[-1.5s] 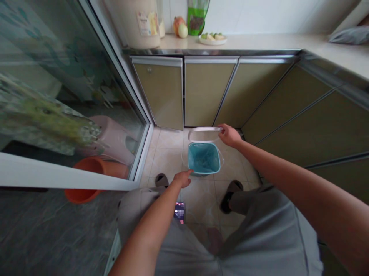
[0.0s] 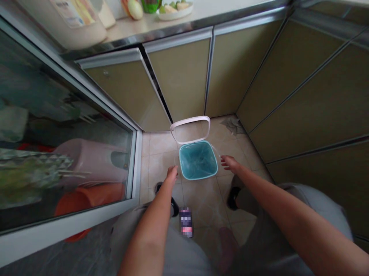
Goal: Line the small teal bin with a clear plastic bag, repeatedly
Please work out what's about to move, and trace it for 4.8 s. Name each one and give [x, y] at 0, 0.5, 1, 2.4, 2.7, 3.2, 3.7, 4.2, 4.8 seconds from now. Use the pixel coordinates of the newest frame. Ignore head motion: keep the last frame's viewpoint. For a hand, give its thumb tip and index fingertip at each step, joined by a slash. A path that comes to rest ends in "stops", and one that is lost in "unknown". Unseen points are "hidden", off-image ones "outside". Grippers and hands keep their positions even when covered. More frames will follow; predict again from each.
clear plastic bag: [198, 160] [198, 160] [198, 161] [200, 180] [237, 222] [241, 260] [238, 264] [210, 216] [201, 198]
left hand: [178, 166]/[177, 167] [176, 165]/[176, 167] [180, 160]/[179, 162] [144, 188]/[149, 179] outside/[124, 273] outside outside [174, 194]/[173, 196] [173, 182]/[170, 185]
right hand: [221, 157]/[220, 158] [220, 156]/[220, 158] [215, 155]/[215, 158] [260, 159]/[260, 168] outside/[338, 218] outside [320, 273]/[318, 272] [236, 191]/[241, 194] [229, 175]/[233, 177]

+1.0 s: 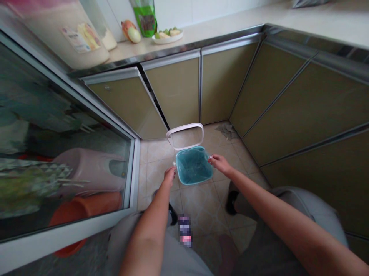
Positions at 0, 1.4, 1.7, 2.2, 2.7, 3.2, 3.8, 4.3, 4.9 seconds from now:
clear plastic bag: [194, 166] [193, 187] [226, 233] [234, 275] outside [207, 225] [198, 204] [189, 194] [194, 197]
left hand: [176, 166]/[176, 168] [140, 189]/[145, 182] [107, 266]/[121, 259] outside outside [170, 198]/[169, 201] [170, 188]/[167, 191] [170, 162]/[165, 158] [169, 143]/[159, 133]
right hand: [208, 159]/[209, 162] [241, 159]/[243, 167] [313, 206]/[298, 203] outside [293, 256]/[297, 260] [229, 193]/[234, 195] [222, 177]/[226, 179] [213, 172]/[213, 170] [213, 172]/[211, 169]

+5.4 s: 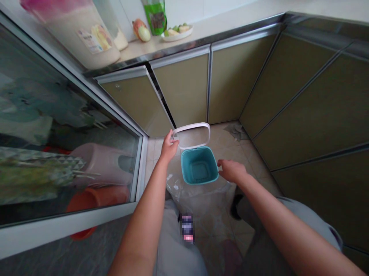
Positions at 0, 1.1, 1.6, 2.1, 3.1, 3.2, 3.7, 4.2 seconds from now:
clear plastic bag: [199, 197] [200, 206] stops
white hinged bin rim: [192, 136] [199, 171] [202, 179] [193, 192] [193, 192] [193, 192] [193, 192] [196, 169]
left hand: [177, 141]/[172, 129] [185, 185]/[185, 186] [189, 186]/[190, 185] [189, 186]/[187, 186] [22, 168]/[122, 171] [120, 125]/[153, 146] [163, 127]/[168, 141] [173, 176]/[169, 173]
right hand: [219, 172]/[218, 167] [234, 192]/[228, 183] [230, 190]/[226, 184] [228, 192]/[228, 193] unknown

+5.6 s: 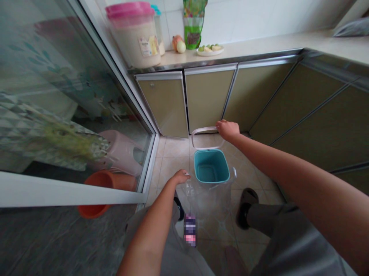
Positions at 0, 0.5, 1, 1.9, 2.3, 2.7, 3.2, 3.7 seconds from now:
clear plastic bag: [210, 199] [210, 199] [216, 204] [287, 74] outside outside [257, 190] [244, 181]
left hand: [191, 177]/[188, 178] [192, 176]/[189, 178] [196, 173]/[190, 177] outside [240, 257]/[233, 245] [193, 186]/[195, 176] [187, 153]/[181, 123] [183, 165]/[182, 135]
right hand: [217, 127]/[217, 127] [226, 131]/[228, 129] [237, 173]/[238, 178] outside outside [304, 215]/[287, 211] [284, 149]/[267, 136] [266, 162]/[258, 151]

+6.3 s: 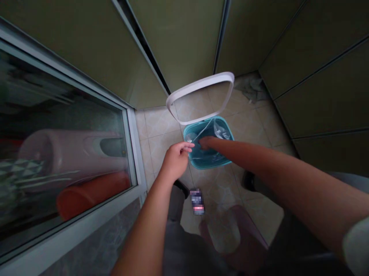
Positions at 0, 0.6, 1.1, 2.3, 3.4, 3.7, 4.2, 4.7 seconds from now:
left hand: [186, 149]/[194, 146] [176, 150]/[175, 141] [195, 166]/[198, 161] [191, 164]/[192, 163] [191, 173]/[192, 173] [189, 173]/[190, 174] [187, 165]/[189, 164] [186, 151]/[184, 143]
right hand: [202, 150]/[200, 148] [251, 128]/[245, 123] [225, 159]/[214, 152] [230, 157]/[224, 148] [249, 162]/[245, 161] [245, 162]/[243, 161] [241, 149]/[239, 144] [234, 139]/[231, 129]

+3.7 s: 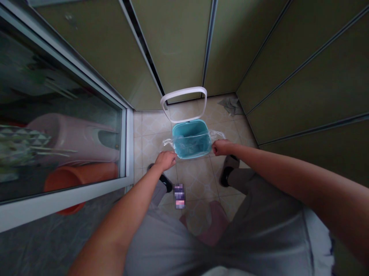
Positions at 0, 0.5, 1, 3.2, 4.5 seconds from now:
white hinged bin rim: [184, 105] [184, 105] [184, 105] [184, 105] [190, 139]
left hand: [174, 160]/[175, 161] [172, 155]/[174, 154] [173, 141]/[172, 135] [168, 119]/[168, 122] [178, 154]/[173, 141]
right hand: [218, 154]/[216, 154] [216, 145]/[215, 142] [210, 136]/[209, 129] [209, 119]/[209, 120] [213, 145]/[208, 143]

